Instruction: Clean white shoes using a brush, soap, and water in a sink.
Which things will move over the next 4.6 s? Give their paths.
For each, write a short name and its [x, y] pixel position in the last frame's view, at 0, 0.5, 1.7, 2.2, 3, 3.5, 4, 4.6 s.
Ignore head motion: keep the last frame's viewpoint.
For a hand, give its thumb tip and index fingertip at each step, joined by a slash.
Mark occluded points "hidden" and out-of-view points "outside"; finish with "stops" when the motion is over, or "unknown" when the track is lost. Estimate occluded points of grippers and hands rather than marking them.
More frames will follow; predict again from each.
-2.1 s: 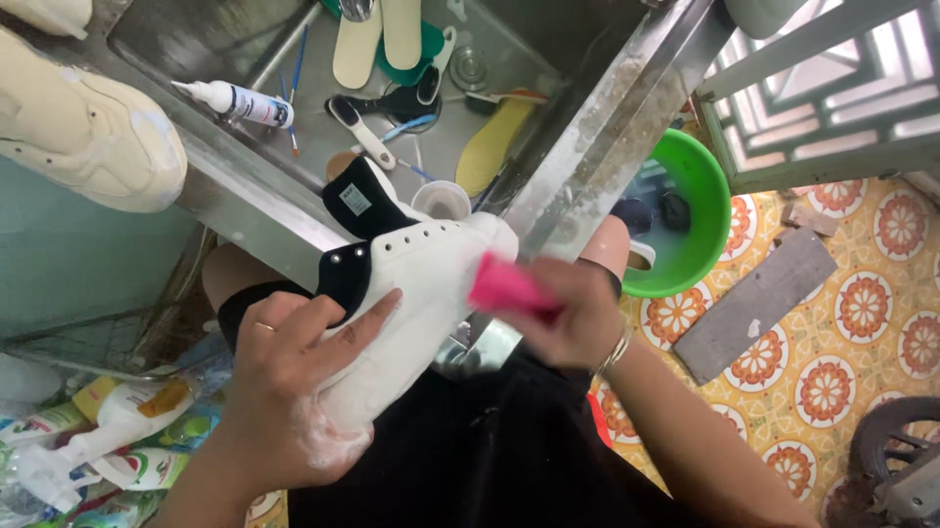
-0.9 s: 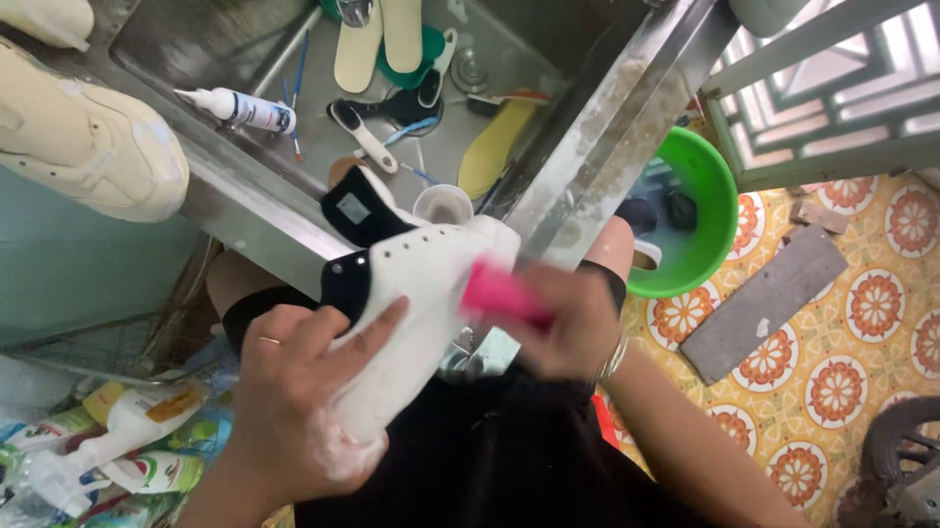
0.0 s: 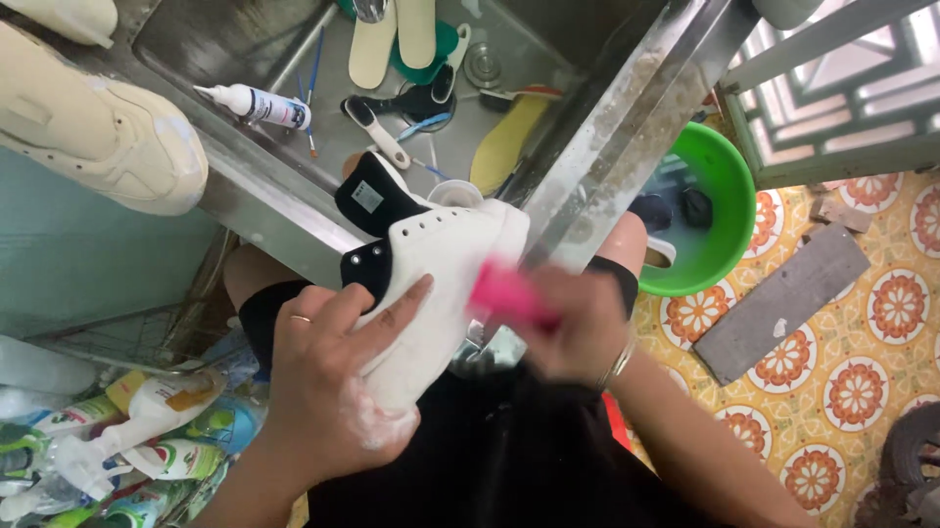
white sneaker with black NY logo: [429, 290] [416, 273] [411, 263] [407, 270] [406, 267] [432, 235] [462, 237] [461, 243]
pink scrub brush: [510, 296] [551, 227] [616, 285] [553, 317] [582, 286] [611, 268] [570, 306] [595, 295]
left hand: [407, 400]/[431, 283] [365, 373]/[385, 263] [506, 292]/[532, 239] [517, 297]/[528, 235] [515, 311]/[530, 244] [502, 307]/[519, 250] [512, 293]/[511, 233] [528, 312]/[520, 236]
right hand: [500, 315]/[514, 283] [533, 244]/[552, 230] [589, 311]/[646, 240] [542, 310]/[583, 288] [559, 302]/[591, 268] [583, 291]/[606, 276] [532, 327]/[569, 297] [556, 323]/[579, 306]

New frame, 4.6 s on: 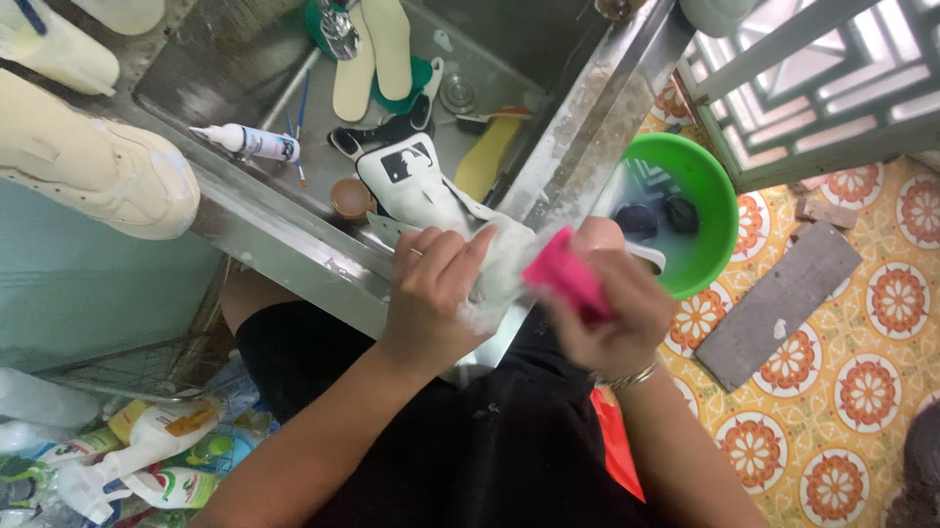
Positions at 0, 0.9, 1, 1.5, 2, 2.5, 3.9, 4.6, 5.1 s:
white sneaker with black NY logo: [441, 235] [465, 256] [465, 255] [457, 256] [435, 246] [429, 253] [405, 264] [406, 265] [395, 274]
pink scrub brush: [567, 274] [608, 287] [548, 333] [583, 293] [544, 292] [492, 348] [451, 338] [473, 292] [492, 249]
left hand: [507, 296]/[493, 225] [535, 329]/[517, 252] [530, 317]/[515, 257] [514, 331]/[505, 260] [483, 320]/[483, 258] [468, 330]/[446, 271] [405, 352]/[383, 308] [397, 360]/[370, 306] [343, 366]/[330, 304]
right hand: [534, 303]/[552, 284] [587, 297]/[604, 261] [543, 349]/[552, 308] [564, 307]/[581, 263] [526, 314]/[536, 291] [477, 378]/[479, 324] [442, 374]/[433, 321] [459, 319]/[456, 284] [483, 263]/[497, 236]

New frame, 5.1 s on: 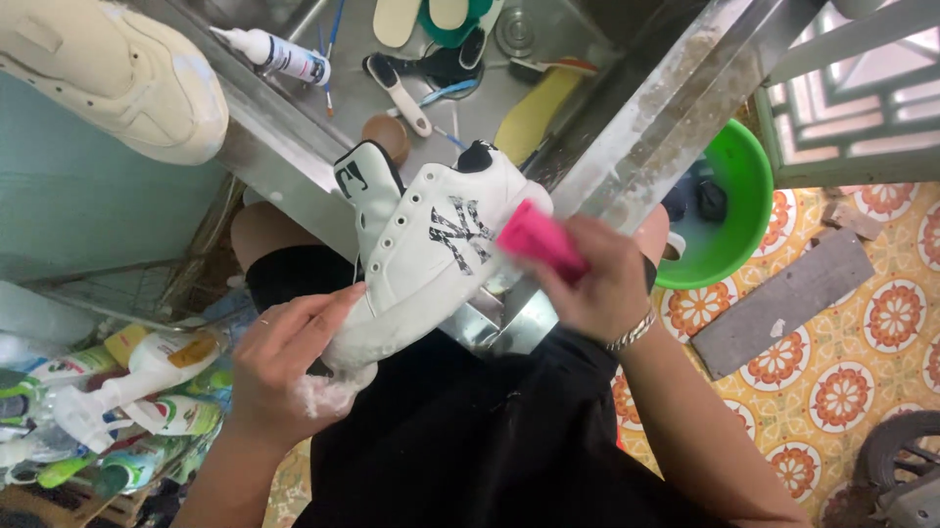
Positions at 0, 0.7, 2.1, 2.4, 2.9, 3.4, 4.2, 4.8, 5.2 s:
white sneaker with black NY logo: [433, 257] [426, 262] [440, 254] [447, 255] [463, 260] [427, 252] [368, 200] [449, 203] [459, 206]
pink scrub brush: [539, 242] [552, 211] [517, 293] [525, 315] [498, 366] [585, 232] [546, 217] [570, 310] [625, 265]
left hand: [364, 349]/[361, 284] [366, 358]/[362, 293] [397, 358]/[381, 294] [423, 360]/[406, 301] [436, 361]/[434, 304] [363, 354]/[354, 288] [458, 275]/[481, 168] [521, 230]/[559, 157] [551, 261]/[560, 173]
right hand: [527, 256]/[546, 228] [533, 234]/[552, 213] [506, 307]/[519, 274] [511, 334]/[517, 298] [497, 373]/[502, 329] [567, 254]/[580, 225] [517, 242]/[529, 193] [549, 319]/[593, 280] [577, 288]/[607, 268]

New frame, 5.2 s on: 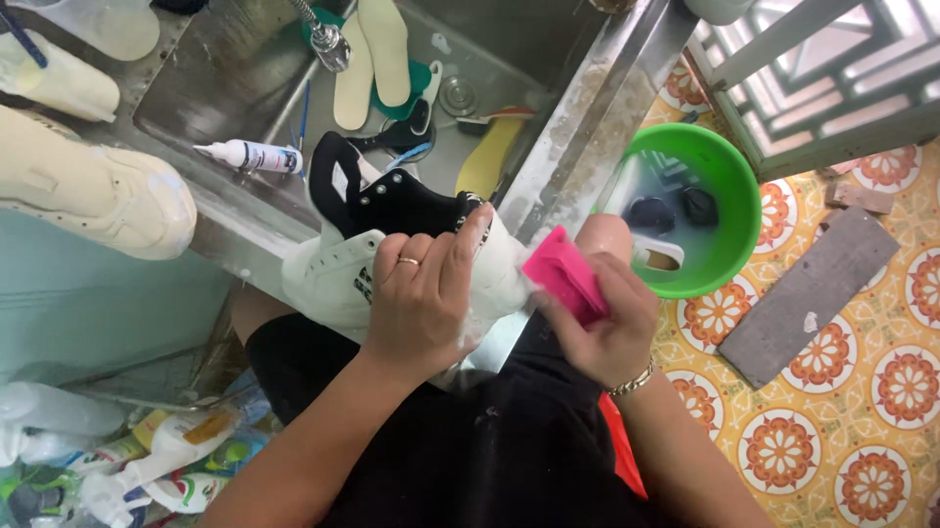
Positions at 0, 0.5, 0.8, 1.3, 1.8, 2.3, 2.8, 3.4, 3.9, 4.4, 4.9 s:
white sneaker with black NY logo: [394, 249] [390, 245] [387, 245] [435, 230] [422, 234] [411, 230] [412, 234] [410, 235] [407, 236] [412, 237] [420, 248]
pink scrub brush: [564, 274] [543, 296] [532, 305] [578, 275] [549, 278] [511, 300] [500, 318] [521, 291] [514, 307] [509, 328] [538, 283]
left hand: [492, 282]/[472, 205] [497, 282]/[472, 200] [511, 286]/[466, 196] [489, 313]/[439, 220] [475, 288]/[448, 203] [492, 292]/[420, 199] [480, 296]/[408, 207] [465, 296]/[407, 213] [455, 315]/[406, 220] [474, 306]/[410, 223] [469, 309]/[413, 232]
right hand: [526, 303]/[547, 280] [516, 330]/[526, 307] [509, 336]/[520, 322] [551, 296]/[571, 263] [511, 307]/[533, 296] [485, 331]/[502, 304] [483, 336]/[508, 309] [497, 328]/[503, 297] [488, 342]/[498, 301] [498, 354]/[500, 315] [508, 318]/[527, 295]

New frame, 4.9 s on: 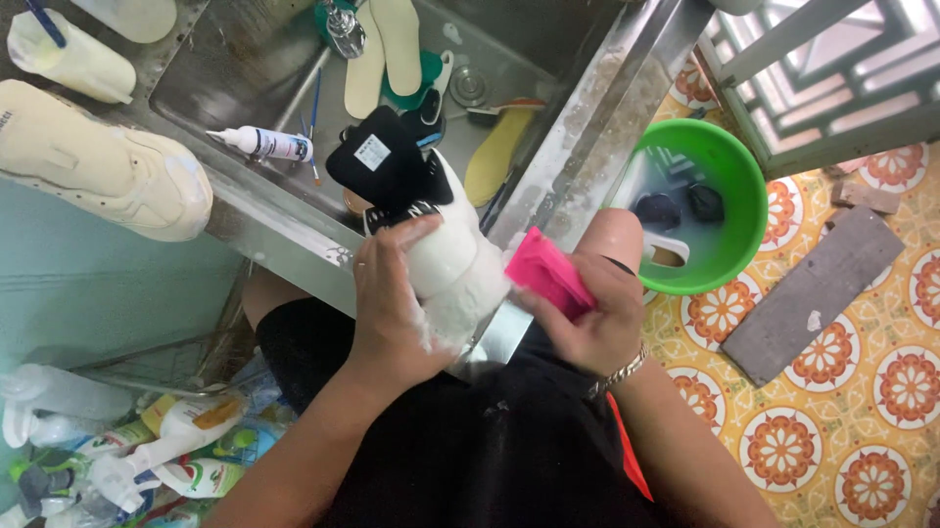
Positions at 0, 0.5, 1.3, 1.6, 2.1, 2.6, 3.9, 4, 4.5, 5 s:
white sneaker with black NY logo: [433, 235] [442, 230] [379, 256] [377, 254] [361, 234] [442, 138] [473, 85] [475, 91] [443, 133] [441, 131]
pink scrub brush: [549, 273] [530, 313] [434, 349] [428, 334] [506, 128] hidden hidden hidden hidden [464, 144]
flexible chrome faucet sprayer: [345, 32] [345, 32] [345, 32] [345, 32] [345, 32] [345, 32] [345, 32] [345, 32] outside outside
left hand: [480, 297]/[428, 218] [483, 302]/[472, 248] [418, 342]/[335, 288] [409, 344]/[335, 295] [389, 323]/[310, 273] [393, 212]/[375, 160] [391, 122]/[401, 131] [345, 97]/[378, 116] outside outside
right hand: [518, 308]/[539, 285] [508, 354]/[517, 313] [431, 388]/[406, 335] [416, 370]/[395, 316] [483, 144]/[504, 108] [515, 75]/[486, 76] [500, 32]/[536, 11] [498, 41]/[532, 21] [451, 69]/[484, 37] [451, 80]/[471, 27]

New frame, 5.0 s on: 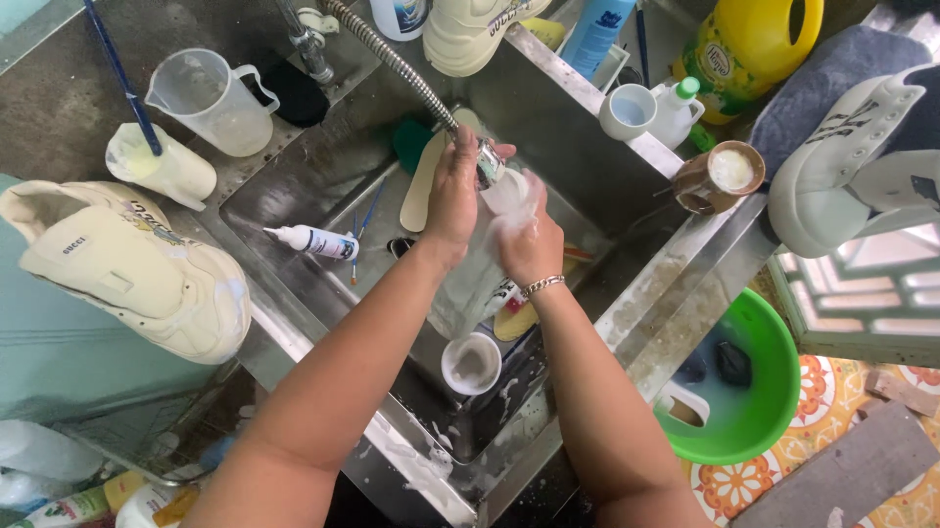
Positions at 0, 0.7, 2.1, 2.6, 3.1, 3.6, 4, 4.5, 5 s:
white sneaker with black NY logo: [482, 261] [504, 220] [464, 201] [487, 194] [429, 253] [418, 232] [427, 241] [456, 272] [455, 275]
pink scrub brush: [513, 304] [513, 304] [513, 304] [513, 304] [504, 278] [491, 248] [466, 233] [464, 246] [466, 250]
flexible chrome faucet sprayer: [486, 164] [455, 190] [453, 179] stops
left hand: [457, 130]/[494, 141] [436, 165]/[463, 178] [432, 192]/[434, 199] [475, 201]/[470, 185] [437, 290]/[421, 227] [429, 258]/[395, 191] [449, 266]/[421, 206] [454, 302]/[463, 229] [455, 278]/[461, 231]
right hand: [503, 216]/[532, 170] [544, 171]/[574, 151] [474, 207]/[481, 186] [496, 197]/[527, 189] [505, 257]/[512, 251] [504, 238]/[508, 216] [499, 235]/[508, 226] [488, 264]/[489, 224] [481, 269]/[496, 233]

